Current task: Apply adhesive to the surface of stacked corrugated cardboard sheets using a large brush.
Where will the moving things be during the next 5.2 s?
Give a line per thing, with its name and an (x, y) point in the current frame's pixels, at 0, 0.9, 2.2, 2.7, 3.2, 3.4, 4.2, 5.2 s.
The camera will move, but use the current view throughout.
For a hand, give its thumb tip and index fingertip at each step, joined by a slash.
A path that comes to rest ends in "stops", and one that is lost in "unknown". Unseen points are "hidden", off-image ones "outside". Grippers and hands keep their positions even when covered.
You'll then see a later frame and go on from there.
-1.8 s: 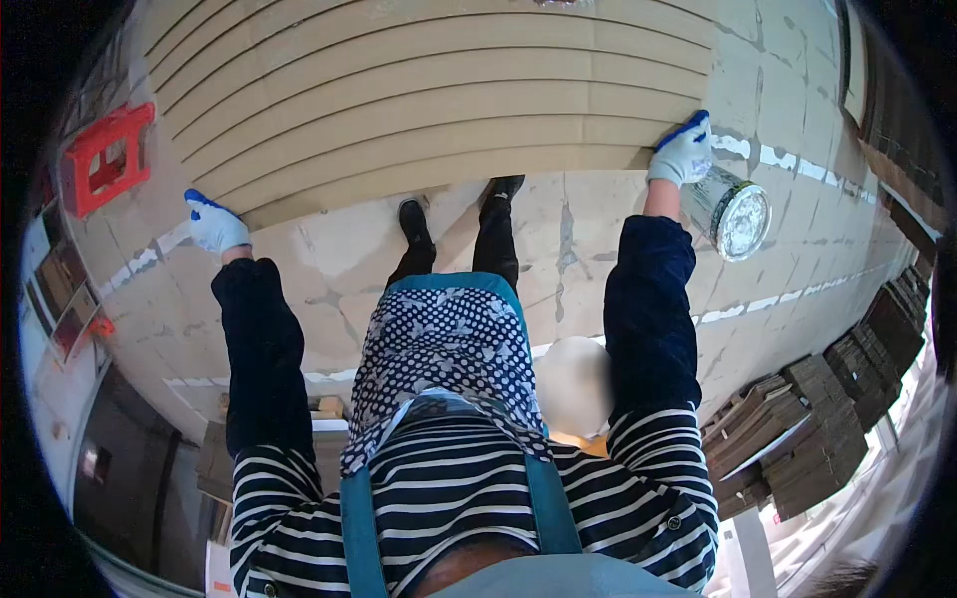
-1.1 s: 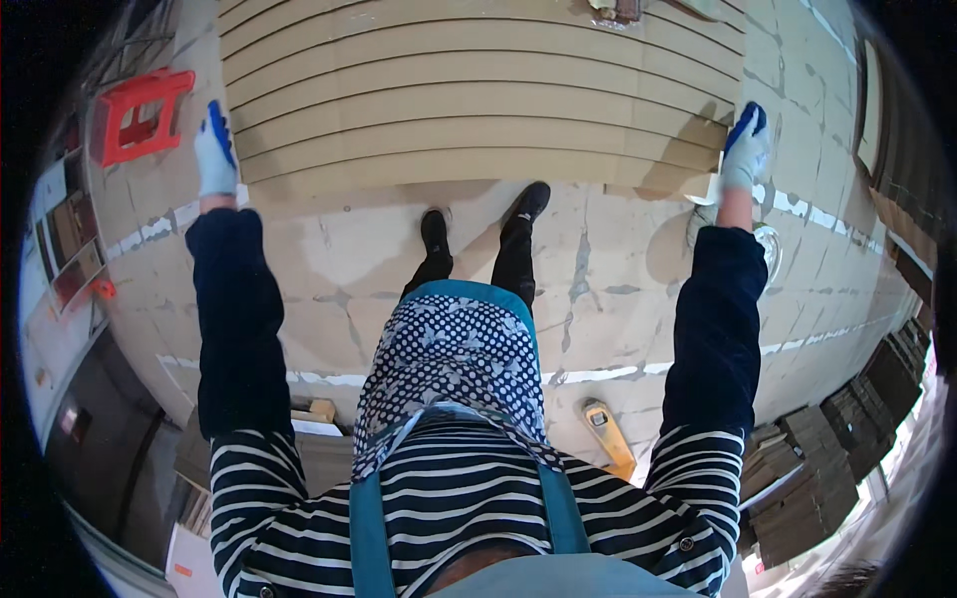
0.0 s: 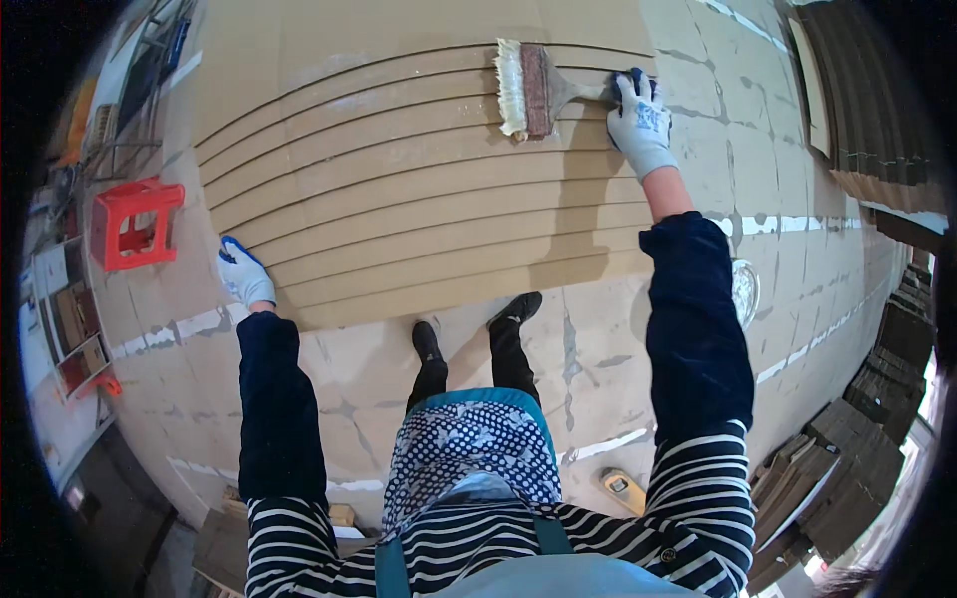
wide wooden glue brush: (552, 90) (535, 197) (649, 230) (670, 238) (696, 245) (692, 243) (474, 244) (387, 160)
left hand: (226, 241)/(228, 246) (226, 244)/(228, 251) (159, 260)/(149, 260) (169, 243)/(164, 243) (182, 256)/(183, 255) (179, 270)/(182, 269) (258, 225)/(258, 235) (264, 225)/(266, 238)
right hand: (630, 104)/(636, 69) (539, 185)/(550, 195) (655, 226)/(656, 232) (677, 243)/(674, 242) (696, 257)/(699, 249) (671, 258)/(675, 246) (492, 226)/(499, 220) (418, 132)/(434, 135)

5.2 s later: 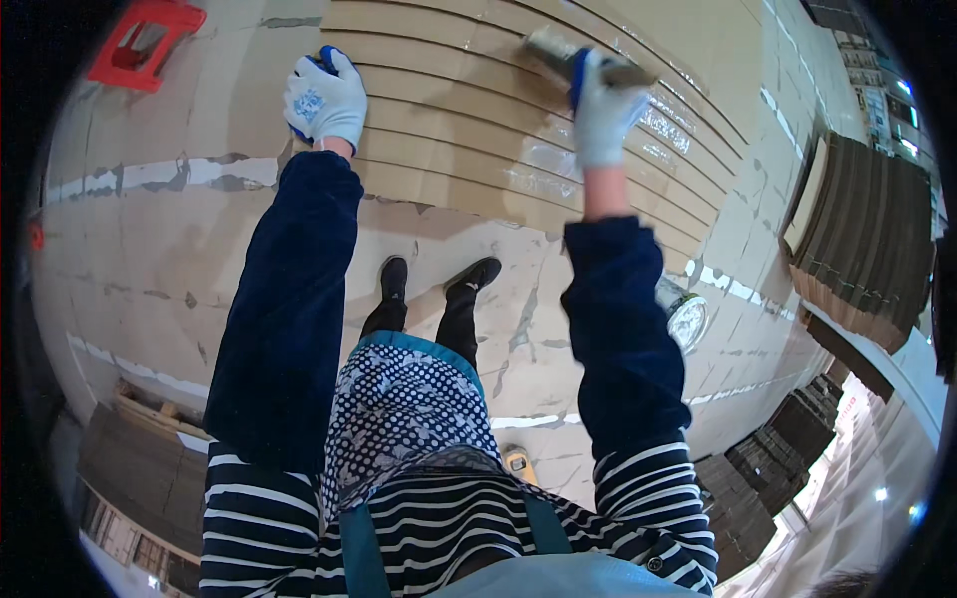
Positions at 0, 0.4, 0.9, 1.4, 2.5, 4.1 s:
wide wooden glue brush: (573, 64) (531, 4) (510, 39) (595, 35) (619, 246) (607, 168)
left hand: (334, 54)/(319, 72) (331, 52)/(316, 70) (333, 53)/(315, 71) (323, 52)/(306, 70) (304, 51)/(293, 72) (332, 48)/(315, 66)
right hand: (589, 60)/(596, 71) (552, 0)/(568, 9) (518, 51)/(529, 53) (614, 16)/(625, 19) (634, 234)/(630, 237) (614, 177)/(615, 173)

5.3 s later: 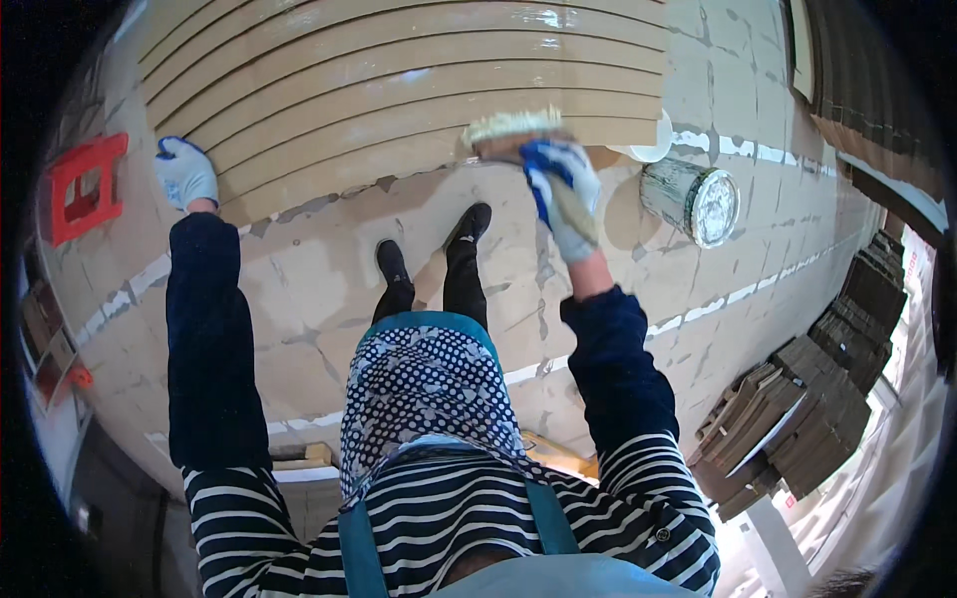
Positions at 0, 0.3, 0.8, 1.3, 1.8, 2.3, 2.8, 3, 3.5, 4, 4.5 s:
wide wooden glue brush: (529, 152) (547, 111) outside (438, 92) (313, 36) (410, 40) (503, 60) outside stops
fanned stack of cardboard sheets: (404, 75) (404, 75) (404, 75) (404, 75) (404, 75) (404, 75) (404, 75) (385, 67) (392, 73) (386, 91) (388, 84)
left hand: (168, 136)/(176, 150) (160, 143)/(167, 156) (159, 147)/(166, 160) (161, 147)/(168, 163) (162, 145)/(169, 160) (158, 170)/(166, 173) (171, 220)/(185, 231) (171, 219)/(180, 239) (139, 245)/(153, 225) (155, 210)/(170, 220) (167, 220)/(180, 244)
right hand: (539, 187)/(545, 175) (560, 136)/(563, 127) (554, 1)/outside (413, 96)/(425, 98) (292, 43)/(296, 31) outside (554, 74)/(569, 47) (633, 93)/(666, 97) (678, 112)/(661, 103) (658, 91)/(650, 97) (650, 120)/(661, 131)

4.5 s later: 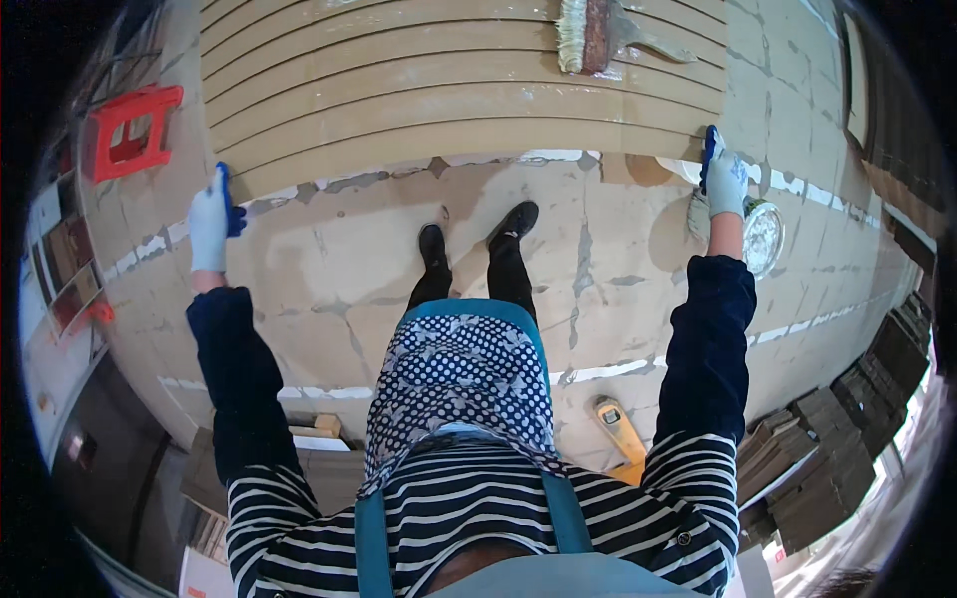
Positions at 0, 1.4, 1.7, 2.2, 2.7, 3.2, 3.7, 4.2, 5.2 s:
left hand: (221, 170)/(231, 197) (211, 170)/(220, 175) (226, 180)/(221, 175) (212, 158)/(221, 154) (222, 144)/(234, 153) (236, 159)/(246, 175) (212, 167)/(226, 154) (222, 146)/(223, 157) (220, 161)/(231, 155)
right hand: (711, 145)/(719, 157) (711, 124)/(713, 122) (709, 142)/(717, 130) (724, 118)/(708, 117) (724, 107)/(714, 118) (704, 127)/(710, 121) (740, 135)/(720, 125) (716, 110)/(706, 114) (723, 126)/(710, 122)

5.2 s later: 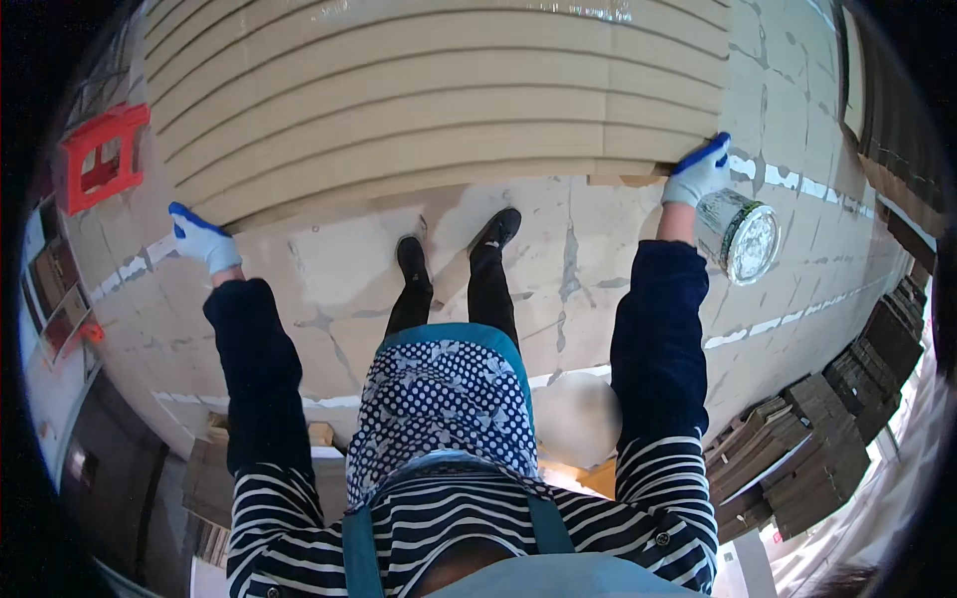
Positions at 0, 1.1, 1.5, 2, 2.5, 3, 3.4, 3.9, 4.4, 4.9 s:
fanned stack of cardboard sheets: (434, 84) (431, 77) (433, 79) (434, 89) (421, 59) (421, 53) (413, 27) (420, 32) (405, 30) (418, 37)
left hand: (175, 206)/(186, 196) (156, 237)/(168, 222) (179, 198)/(183, 191) (186, 185)/(194, 190) (175, 124)/(177, 117) (181, 135)/(185, 131) (157, 81)/(152, 82) (160, 80)/(165, 87) (158, 93)/(168, 103) (143, 120)/(152, 128)
right hand: (726, 138)/(710, 130) (740, 149)/(729, 153) (728, 135)/(712, 130) (724, 119)/(713, 129) (710, 48)/(706, 56) (713, 56)/(710, 65) outside/(729, 1) outside/(715, 7) (712, 1)/(705, 18) outside

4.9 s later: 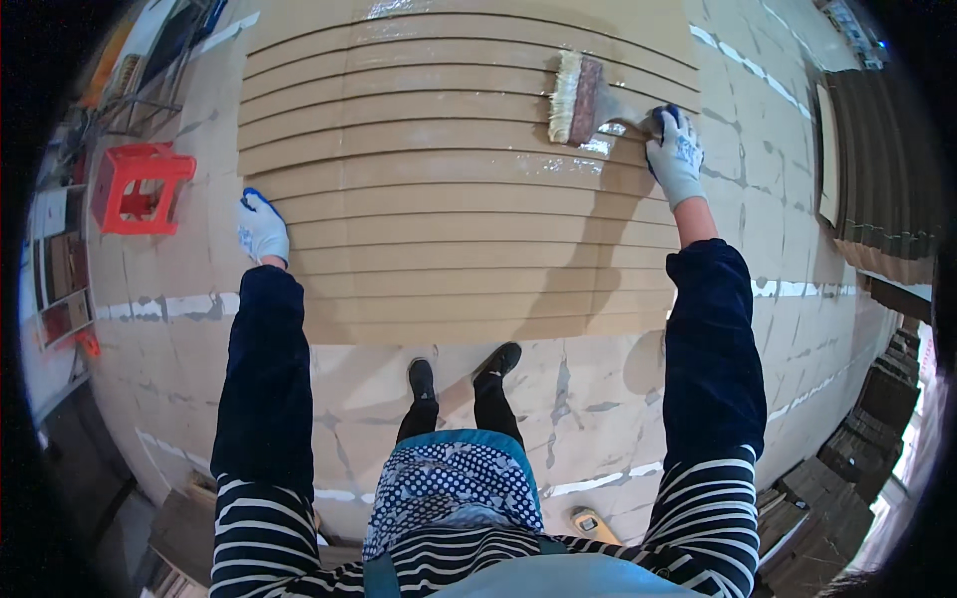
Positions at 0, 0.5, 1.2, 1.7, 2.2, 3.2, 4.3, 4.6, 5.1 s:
wide wooden glue brush: (600, 102) (586, 70) (653, 158) (709, 345) (671, 292) (696, 310) (704, 322) (525, 331) (443, 255)
left hand: (251, 191)/(251, 200) (233, 205)/(238, 213) (242, 205)/(246, 213) (240, 206)/(238, 208) (232, 295)/(213, 281) (227, 302)/(209, 285) (273, 277)/(264, 285) (268, 252)/(263, 258) (295, 244)/(302, 255)
right hand: (662, 144)/(665, 108) (570, 71)/(574, 58) (635, 144)/(630, 138) (715, 351)/(715, 344) (673, 293)/(669, 294) (697, 331)/(694, 322) (686, 335)/(697, 324) (537, 310)/(543, 296) (558, 160)/(561, 169)

